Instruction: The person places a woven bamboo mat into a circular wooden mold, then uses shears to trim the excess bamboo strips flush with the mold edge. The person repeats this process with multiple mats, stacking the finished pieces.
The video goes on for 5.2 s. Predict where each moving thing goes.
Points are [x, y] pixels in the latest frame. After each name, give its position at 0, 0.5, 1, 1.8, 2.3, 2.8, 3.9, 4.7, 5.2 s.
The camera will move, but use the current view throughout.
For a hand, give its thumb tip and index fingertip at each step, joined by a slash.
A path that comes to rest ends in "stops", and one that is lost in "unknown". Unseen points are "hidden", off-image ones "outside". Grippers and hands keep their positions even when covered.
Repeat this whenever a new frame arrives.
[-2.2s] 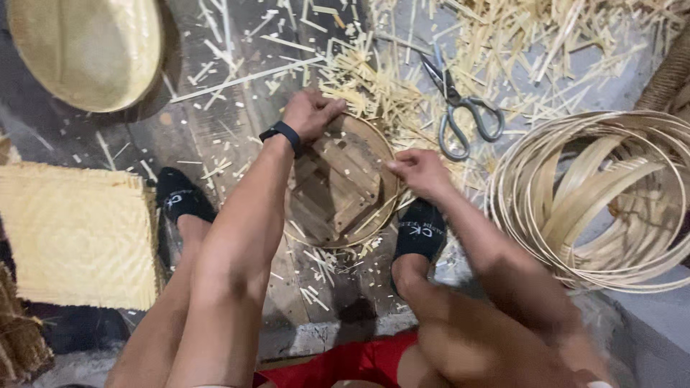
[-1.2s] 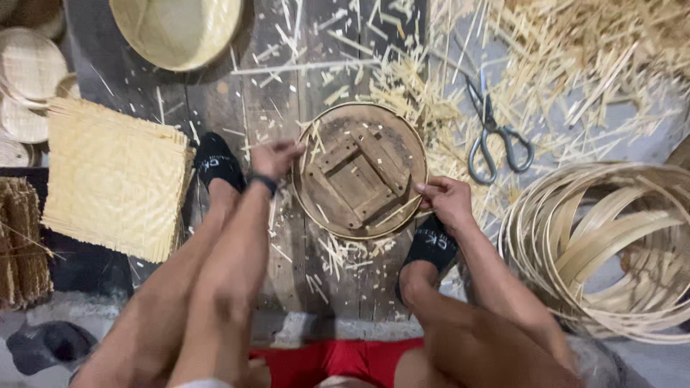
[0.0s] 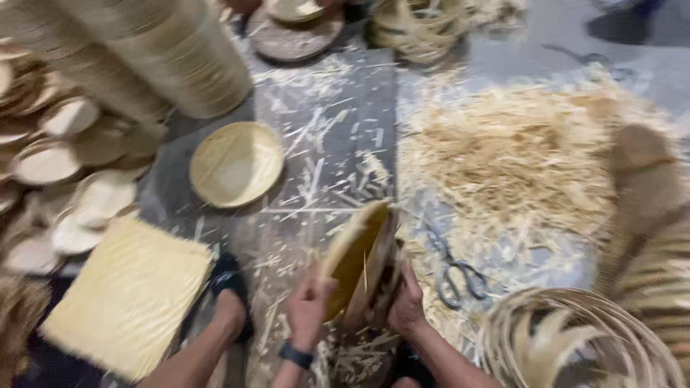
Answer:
round wooden mold: [379, 269] [430, 306] [383, 282] [355, 271] hidden hidden hidden hidden hidden
round woven bamboo tray: [354, 259] [344, 232] [329, 92] stops
woven bamboo mat: [127, 296] [127, 296] [127, 296] [94, 246] [355, 270] [346, 266] [343, 260] [343, 254] [338, 271]
left hand: [320, 277]/[310, 264] [325, 269]/[322, 254] [240, 266]/[212, 243] [121, 265]/[119, 266] [333, 338]/[337, 319] [297, 279]/[289, 277] [299, 276]/[288, 271] [327, 330]/[334, 285] [353, 324]/[337, 318]
right hand: [407, 260]/[380, 252] [479, 301]/[448, 288] [432, 277]/[406, 268] [402, 324]/[394, 339] [415, 289]/[418, 289] [383, 293]/[399, 269] [353, 307]/[356, 275] outside outside

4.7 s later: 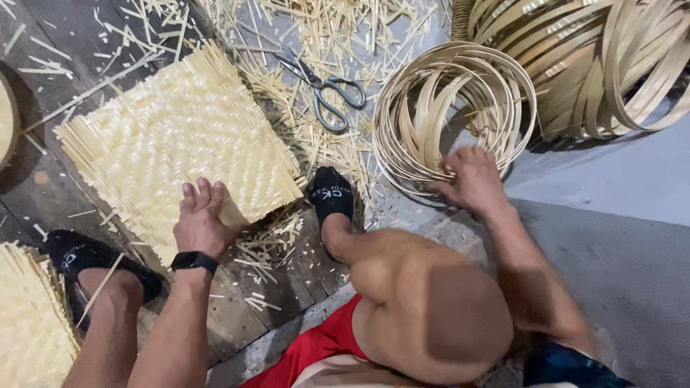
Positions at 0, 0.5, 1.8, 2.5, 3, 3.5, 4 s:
woven bamboo mat: [181, 151] [186, 171] stops
thin bamboo hoop: hidden hidden [568, 65] [477, 165] [286, 136] [357, 243] [166, 62]
left hand: [242, 224]/[218, 183] [261, 205]/[245, 208] [279, 202]/[285, 205] [271, 116]/[277, 95] [210, 135]/[239, 128] [177, 124]/[252, 188] outside/[72, 191]
right hand: [432, 178]/[441, 158] [462, 165]/[464, 160] [596, 100]/[597, 98] outside/[592, 19] [256, 208]/[219, 137] [249, 183]/[298, 150] outside

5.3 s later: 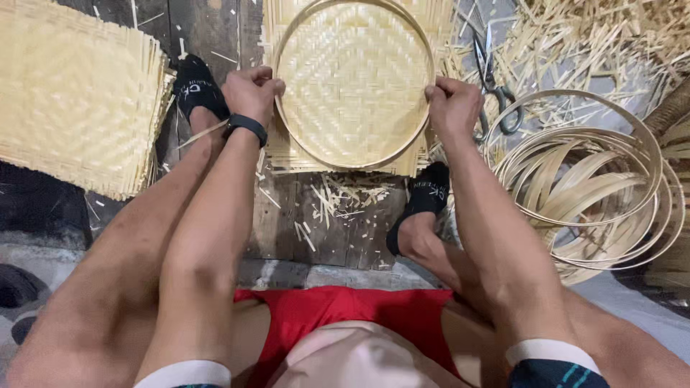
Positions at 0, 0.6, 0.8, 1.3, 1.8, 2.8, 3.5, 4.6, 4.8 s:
woven bamboo mat: [354, 84] [354, 84] [354, 84] [354, 84] [366, 71] [358, 102] [357, 91] [351, 93] [348, 94]
thin bamboo hoop: [354, 82] [353, 79] [353, 83] [354, 85] [368, 88] [359, 115] [358, 104] [351, 95] [345, 100]
left hand: [280, 79]/[271, 66] [281, 76]/[274, 69] [284, 80]/[278, 75] [293, 62]/[279, 49] outside/[357, 1] [362, 19]/[340, 44] [299, 29]/[297, 45] [268, 58]/[282, 70] [265, 63]/[284, 66]
right hand: [431, 87]/[435, 76] [428, 85]/[436, 79] [425, 85]/[429, 82] [384, 138]/[405, 84] [350, 164]/[343, 114] [406, 29]/[406, 54] [341, 124]/[349, 90] [422, 77]/[431, 77] [422, 56]/[399, 74]

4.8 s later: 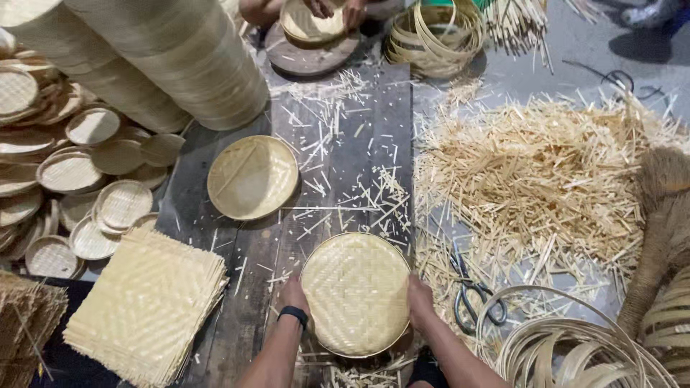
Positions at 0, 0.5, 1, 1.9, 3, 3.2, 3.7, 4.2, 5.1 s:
round wooden mold: hidden [377, 291] [367, 302] [354, 314] [363, 299] [364, 296] [363, 301] [353, 304] [354, 303]
woven bamboo mat: [356, 293] [377, 296] [368, 306] [356, 315] [364, 298] [365, 296] [363, 300] [353, 302] [355, 302]
thin bamboo hoop: [356, 294] [377, 296] hidden hidden hidden hidden hidden hidden hidden
large metal shears: [467, 285] [467, 285] [467, 285] [467, 285] [436, 298] [440, 289] [421, 280] [420, 285] [432, 287]
left hand: [294, 265]/[308, 267] [307, 265]/[311, 263] [357, 309]/[333, 281] [331, 313]/[332, 279] [407, 310]/[377, 269] [406, 313]/[378, 269] [393, 334]/[387, 278] [371, 349]/[385, 300] [384, 350]/[373, 298]
right hand: [412, 262]/[398, 274] [445, 275]/[436, 275] [379, 287]/[374, 257] [492, 357]/[498, 358] [444, 315]/[460, 311] [437, 307]/[457, 303] [436, 301]/[456, 289] [435, 304]/[447, 301] [439, 302]/[445, 300]

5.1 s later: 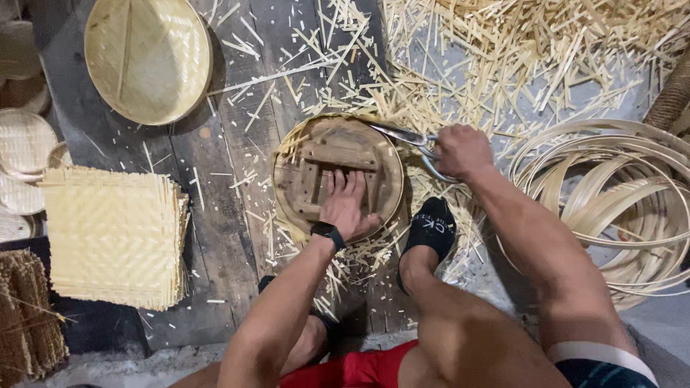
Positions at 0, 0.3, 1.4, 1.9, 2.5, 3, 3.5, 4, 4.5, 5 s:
large metal shears: [420, 141] [404, 140] [407, 140] [412, 144] [399, 137] [400, 140] [416, 148] [427, 135] [424, 172] [425, 147]
left hand: [379, 215]/[358, 168] [372, 224]/[360, 174] [380, 193]/[346, 147] [372, 212]/[361, 154] [347, 223]/[367, 178] [384, 196]/[345, 164] [373, 218]/[352, 171] [366, 231]/[357, 178] [381, 234]/[358, 188] [380, 236]/[356, 190]
right hand: [431, 154]/[438, 149] [428, 146]/[439, 137] [419, 150]/[426, 143] [415, 152]/[429, 133] [420, 156]/[430, 142] [426, 158]/[434, 144] [428, 159]/[443, 153] [425, 153]/[450, 153] [429, 191]/[454, 178] [429, 164]/[451, 156]

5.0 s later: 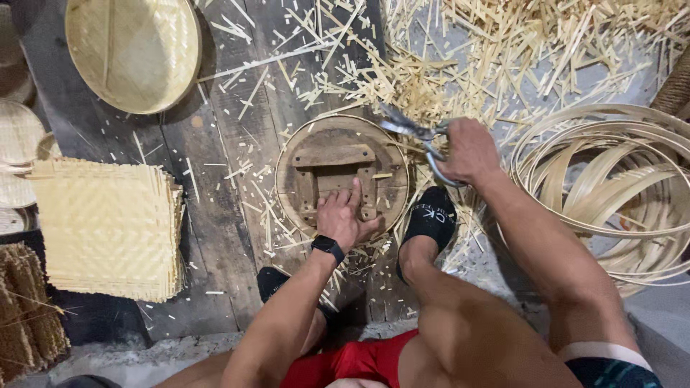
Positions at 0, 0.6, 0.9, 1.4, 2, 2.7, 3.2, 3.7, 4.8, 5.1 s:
round wooden mold: [341, 179] [356, 188] [353, 184] [356, 178] [358, 156] [350, 150] [385, 137] [427, 192] [368, 143] [367, 142]
woven bamboo mat: [341, 179] [354, 188] [350, 185] [352, 181] [352, 162] [342, 161] [333, 128] [313, 116] outside outside
large metal shears: [425, 135] [463, 111] stops
woven bamboo mat: [106, 228] [106, 228] [106, 228] [106, 228] [106, 228] [106, 228] [106, 228] [106, 228] [103, 229] [54, 248]
left hand: [379, 226]/[355, 179] [365, 127]/[357, 122] [379, 125]/[370, 120] [325, 127]/[312, 125] [305, 173]/[304, 172] [318, 184]/[315, 193] [308, 158]/[294, 141] [297, 160]/[295, 154] [199, 230]/[175, 228] [111, 242]/[102, 235]
right hand: [429, 152]/[451, 143] [444, 142]/[459, 136] [397, 162]/[400, 169] [405, 178]/[410, 169] [410, 153]/[410, 152] [376, 156]/[385, 131] [422, 132]/[398, 129] [488, 172]/[462, 165] [420, 184]/[416, 196] [425, 180]/[423, 191]

